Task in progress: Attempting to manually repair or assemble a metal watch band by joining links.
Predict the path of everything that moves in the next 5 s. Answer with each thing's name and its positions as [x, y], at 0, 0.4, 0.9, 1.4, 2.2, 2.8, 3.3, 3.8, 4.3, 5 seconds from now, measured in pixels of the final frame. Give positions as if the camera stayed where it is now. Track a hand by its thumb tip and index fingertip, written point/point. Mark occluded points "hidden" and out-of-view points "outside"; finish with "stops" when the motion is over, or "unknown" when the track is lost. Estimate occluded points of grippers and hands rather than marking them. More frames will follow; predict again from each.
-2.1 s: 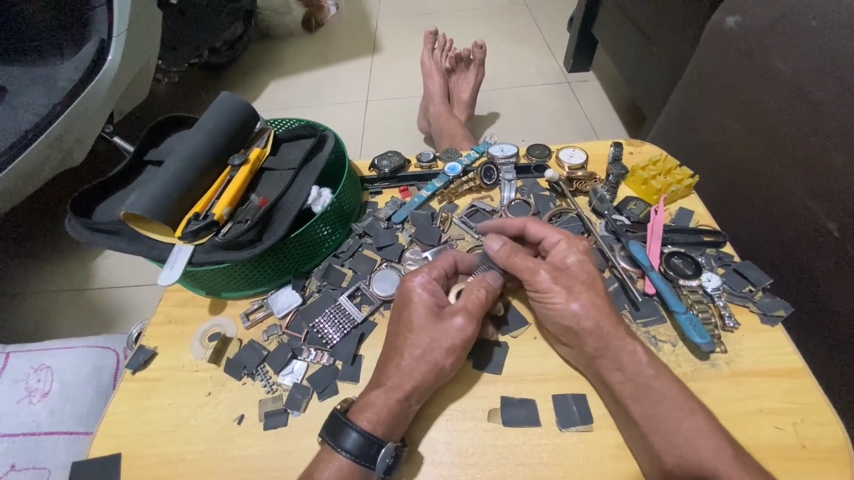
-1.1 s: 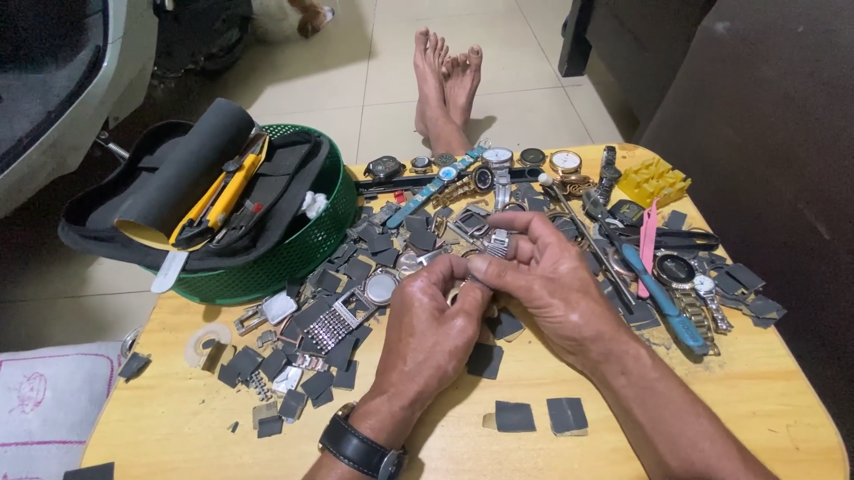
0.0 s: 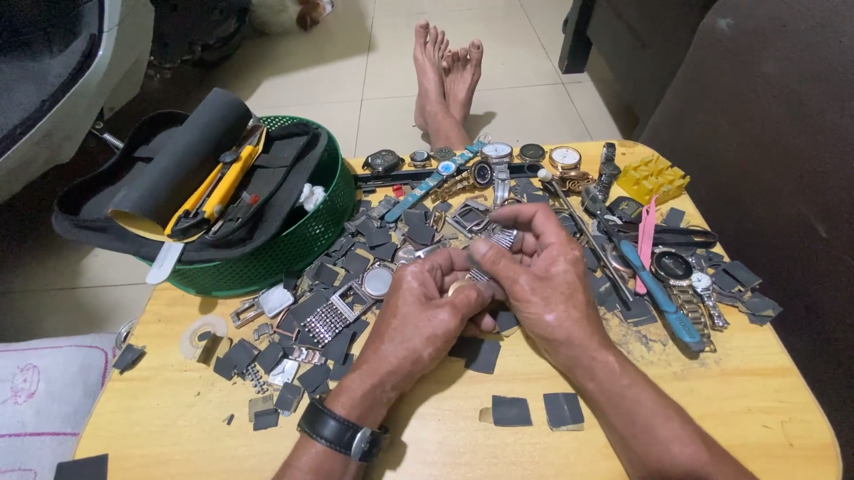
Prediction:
right hand: [478, 251]/[492, 213] [481, 232]/[484, 222] [481, 248]/[492, 220] [472, 252]/[482, 226] [464, 257]/[480, 226] [472, 248]/[489, 222] [487, 239]/[494, 224] [476, 242]/[495, 210] [489, 230]/[506, 210] [484, 228]/[506, 212]

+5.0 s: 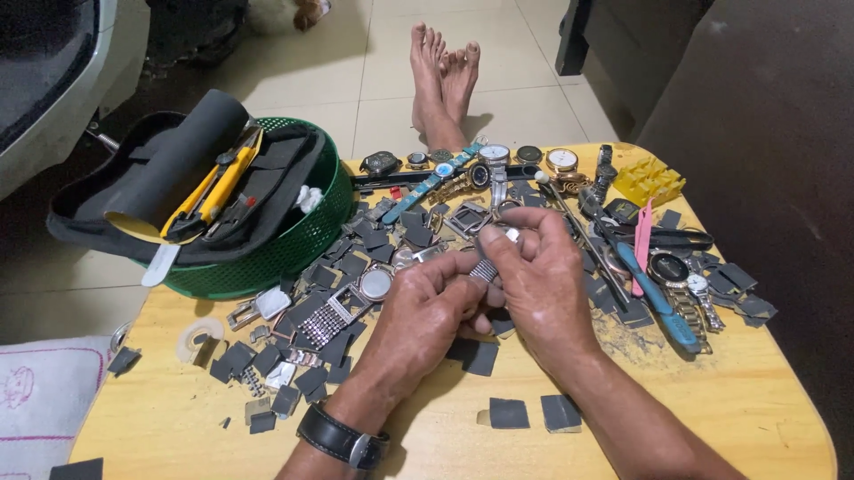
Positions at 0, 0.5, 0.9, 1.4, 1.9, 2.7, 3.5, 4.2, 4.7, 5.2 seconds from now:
gold-cased watch with silver link band: [483, 271] [479, 274] [475, 268] [476, 275] [482, 271] [472, 270] [478, 276] [486, 274] [471, 261] [467, 264]
small dark sandpaper piece: [480, 248] hidden hidden hidden hidden [470, 263] [477, 270] [484, 253] [488, 254] [482, 264]
left hand: [475, 286]/[493, 271] [473, 287]/[490, 275] [472, 289]/[487, 278] [475, 288]/[492, 274] [486, 287]/[496, 278] [475, 263]/[487, 272] [472, 284]/[484, 284] [477, 285]/[482, 280] [461, 272]/[475, 267] [456, 277]/[473, 246]
right hand: [482, 231]/[503, 214] [477, 243]/[499, 213] [460, 252]/[492, 215] [472, 242]/[498, 215] [488, 238]/[498, 223] [467, 260]/[465, 242] [481, 257]/[482, 254] [493, 239]/[497, 227] [488, 242]/[490, 230] [481, 247]/[486, 225]

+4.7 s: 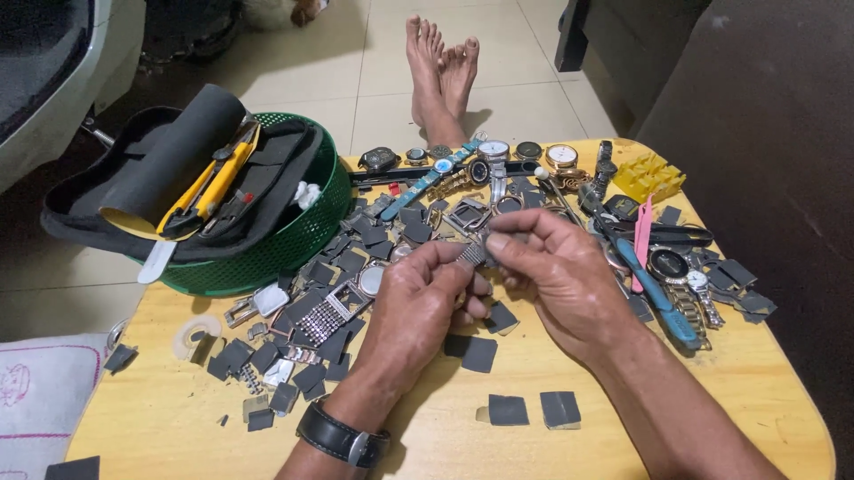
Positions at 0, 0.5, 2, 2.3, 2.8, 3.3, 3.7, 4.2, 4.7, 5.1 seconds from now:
gold-cased watch with silver link band: [471, 256] [468, 260] [483, 268] [480, 269] [481, 266] [479, 260] [474, 262] [485, 266] [477, 261] [475, 267]
small dark sandpaper piece: [488, 249] [482, 260] [489, 255] [488, 256] [477, 263] [482, 259] [486, 257] hidden hidden hidden
left hand: [461, 268]/[476, 263] [456, 273]/[474, 241] [476, 269]/[481, 264] [465, 263]/[473, 261] [468, 263]/[474, 266] [478, 264]/[481, 266] [477, 270]/[480, 263] [480, 279]/[471, 248] [479, 278]/[482, 263] [486, 278]/[484, 269]
right hand: [489, 237]/[491, 225] [482, 242]/[487, 220] [502, 234]/[512, 212] [498, 233]/[506, 212] [479, 244]/[492, 227] [489, 235]/[493, 223] [488, 244]/[485, 228] [501, 233]/[502, 217] [483, 246]/[490, 221] [483, 240]/[494, 214]

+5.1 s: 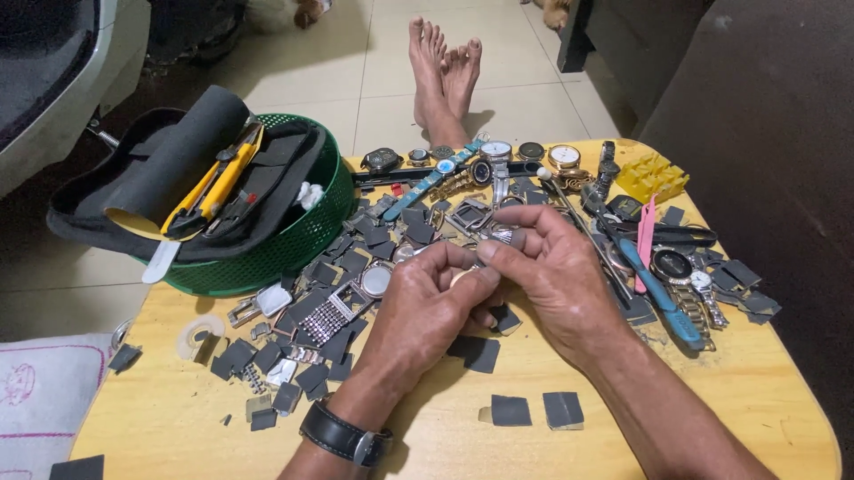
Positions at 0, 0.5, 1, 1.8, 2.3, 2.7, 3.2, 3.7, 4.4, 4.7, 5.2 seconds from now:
left hand: [487, 279]/[485, 270] [494, 291]/[490, 281] [491, 286]/[491, 280] [488, 283]/[488, 277] [484, 281]/[490, 276] [484, 282]/[492, 278] [462, 263]/[485, 269] [486, 284]/[496, 281] [479, 283]/[493, 276] [482, 292]/[492, 280] [490, 286]/[499, 288]
right hand: [484, 241]/[495, 215] [505, 231]/[506, 218] [470, 247]/[478, 223] [481, 242]/[492, 211] [480, 241]/[499, 210] [487, 234]/[505, 209] [479, 247]/[500, 212] [490, 231]/[504, 212] [483, 243]/[501, 210] [471, 255]/[495, 209] [484, 250]/[503, 207]

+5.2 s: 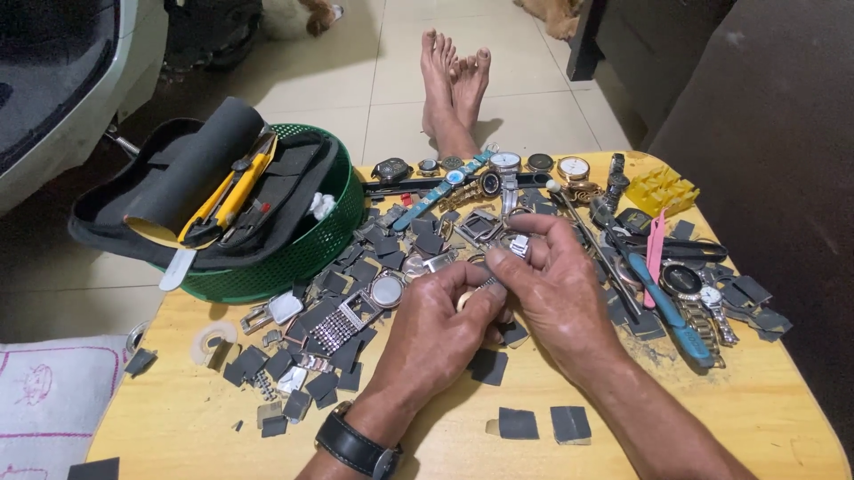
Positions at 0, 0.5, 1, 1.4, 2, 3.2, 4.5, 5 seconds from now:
gold-cased watch with silver link band: [487, 284] [490, 280] [488, 284] [483, 281] [486, 279] [489, 278] [479, 265] [491, 274]
left hand: [499, 296]/[508, 298] [495, 295]/[503, 297] [510, 294]/[501, 292] [507, 290]/[505, 286] [497, 294]/[505, 287] [498, 293]/[507, 278] [485, 281]/[493, 262] [497, 293]/[505, 271]
right hand: [493, 260]/[512, 218] [503, 255]/[498, 231] [504, 265]/[503, 227] [505, 261]/[507, 224] [497, 261]/[487, 248] [500, 253]/[503, 231] [489, 239]/[502, 226] [503, 230]/[516, 223]

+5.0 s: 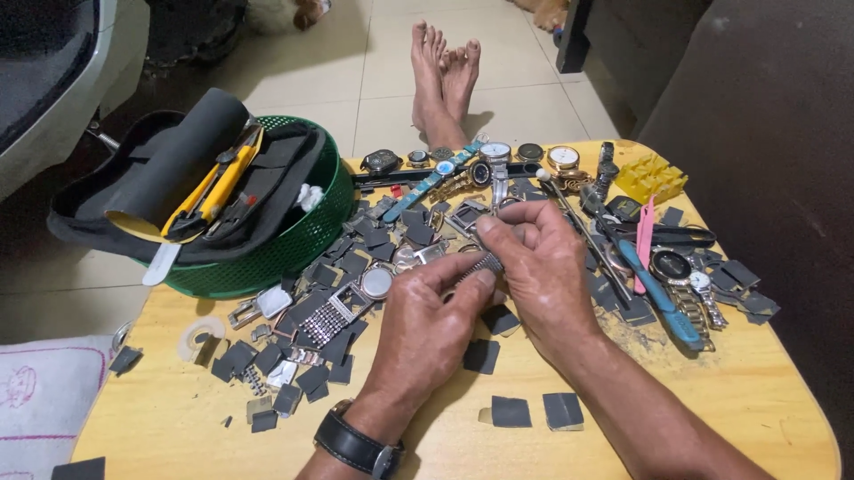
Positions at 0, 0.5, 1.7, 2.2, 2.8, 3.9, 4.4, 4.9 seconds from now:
gold-cased watch with silver link band: [480, 265] [460, 248] [460, 257] [463, 253] [470, 261] [476, 264] [471, 267] [467, 271]
small dark sandpaper piece: [479, 239] [485, 244] [468, 257] [470, 261] [474, 241] [476, 242] [474, 246] [473, 249]
left hand: [486, 284]/[494, 263] [447, 253]/[467, 255] [464, 272]/[473, 257] [462, 267]/[467, 256] [465, 269]/[476, 260] [477, 276]/[485, 268] [490, 279]/[487, 268] [486, 283]/[485, 281]
right hand: [492, 221]/[505, 214] [493, 230]/[491, 213] [471, 237]/[478, 217] [467, 242]/[482, 217] [479, 229]/[482, 222] [484, 230]/[493, 218] [486, 230]/[497, 212] [481, 235]/[492, 223]

